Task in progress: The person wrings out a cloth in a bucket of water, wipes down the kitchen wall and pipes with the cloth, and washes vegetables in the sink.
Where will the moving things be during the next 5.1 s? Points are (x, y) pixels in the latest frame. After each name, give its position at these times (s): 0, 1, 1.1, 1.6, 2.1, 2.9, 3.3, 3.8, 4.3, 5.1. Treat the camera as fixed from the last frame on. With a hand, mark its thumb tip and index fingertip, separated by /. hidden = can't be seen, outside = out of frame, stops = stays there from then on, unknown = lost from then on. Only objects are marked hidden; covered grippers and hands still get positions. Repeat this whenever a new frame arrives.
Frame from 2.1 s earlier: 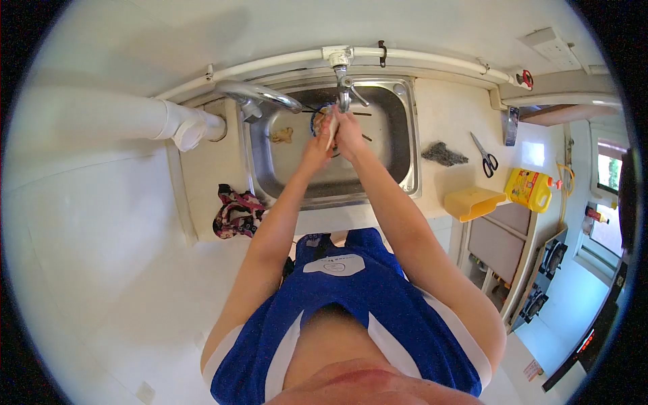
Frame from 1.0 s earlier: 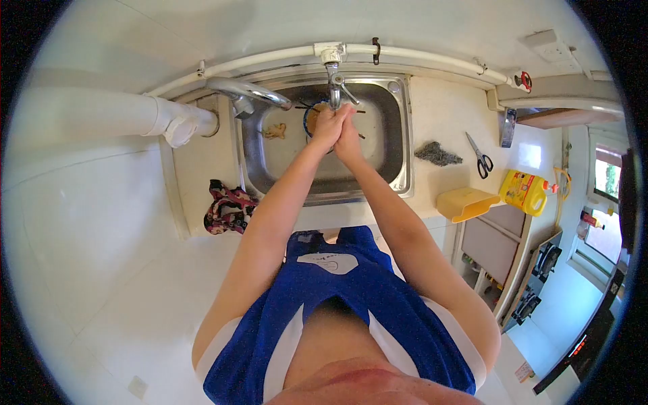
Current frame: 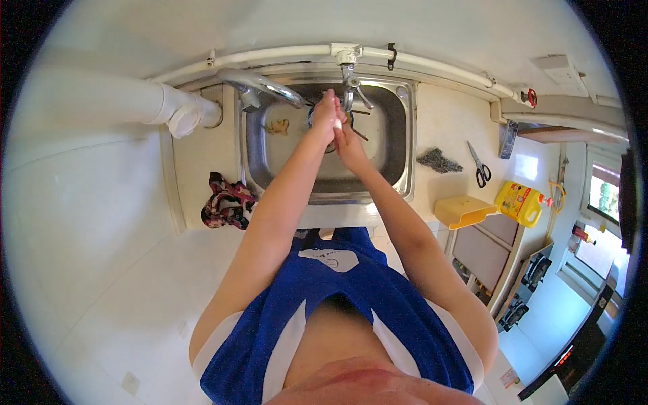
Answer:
white leek stalk: (337, 124) (324, 123) (321, 126) (330, 142) (324, 133) (314, 118) (340, 104) (341, 115) (352, 111) (342, 167)
piece of ginger root: (277, 127) (277, 127) (277, 127) (277, 127) (277, 127) (277, 127) (283, 124) (286, 126) (287, 121) (339, 121)
left hand: (332, 90)/(337, 98) (306, 122)/(315, 119) (305, 126)/(313, 125) (324, 141)/(331, 150) (346, 101)/(348, 100) (289, 122)/(294, 119) (281, 127)/(279, 119) (289, 132)/(278, 123) (290, 128)/(277, 118) (338, 99)/(344, 104)
right hand: (337, 124)/(336, 132) (334, 96)/(330, 99) (330, 93)/(327, 100) (337, 89)/(339, 98) (336, 116)/(342, 98) (329, 96)/(324, 102) (330, 94)/(331, 109) (335, 109)/(345, 118) (344, 105)/(354, 115) (330, 162)/(336, 160)

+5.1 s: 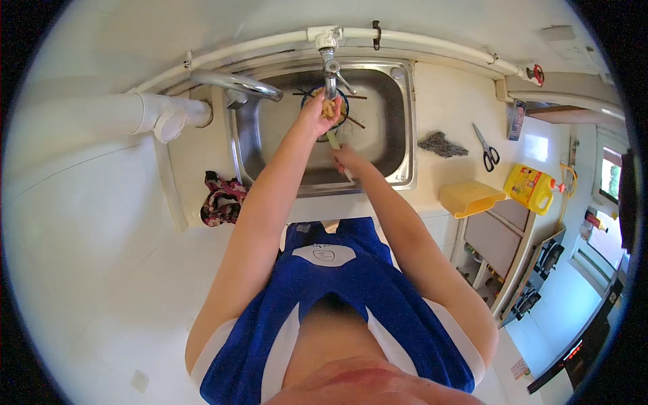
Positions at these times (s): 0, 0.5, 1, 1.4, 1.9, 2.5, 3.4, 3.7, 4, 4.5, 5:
white leek stalk: (339, 154) (319, 132) (337, 170) (348, 170) (353, 133) (316, 93) (380, 95) (366, 90) (359, 103) (357, 135) (382, 187)
piece of ginger root: (328, 107) (295, 78) (306, 149) (323, 153) (307, 128) (291, 103) (333, 107) (325, 99) (318, 116) (307, 143) (314, 155)
chrome tap lever: (345, 82) (345, 82) (345, 82) (345, 82) (345, 82) (345, 82) (355, 87) (342, 91) stops
left hand: (327, 84)/(334, 88) (288, 50)/(300, 53) (292, 102)/(286, 83) (325, 147)/(317, 119) (334, 83)/(340, 87) (293, 104)/(287, 91) (335, 84)/(339, 82) (338, 95)/(336, 85) (323, 100)/(325, 88) (310, 135)/(309, 129) (315, 138)/(311, 132)
right hand: (327, 150)/(333, 148) (308, 125)/(312, 132) (303, 102)/(300, 87) (331, 150)/(329, 134) (344, 118)/(341, 114) (310, 84)/(311, 91) (371, 93)/(364, 85) (355, 98)/(354, 94) (349, 117)/(354, 112) (361, 149)/(366, 140) (383, 200)/(391, 190)

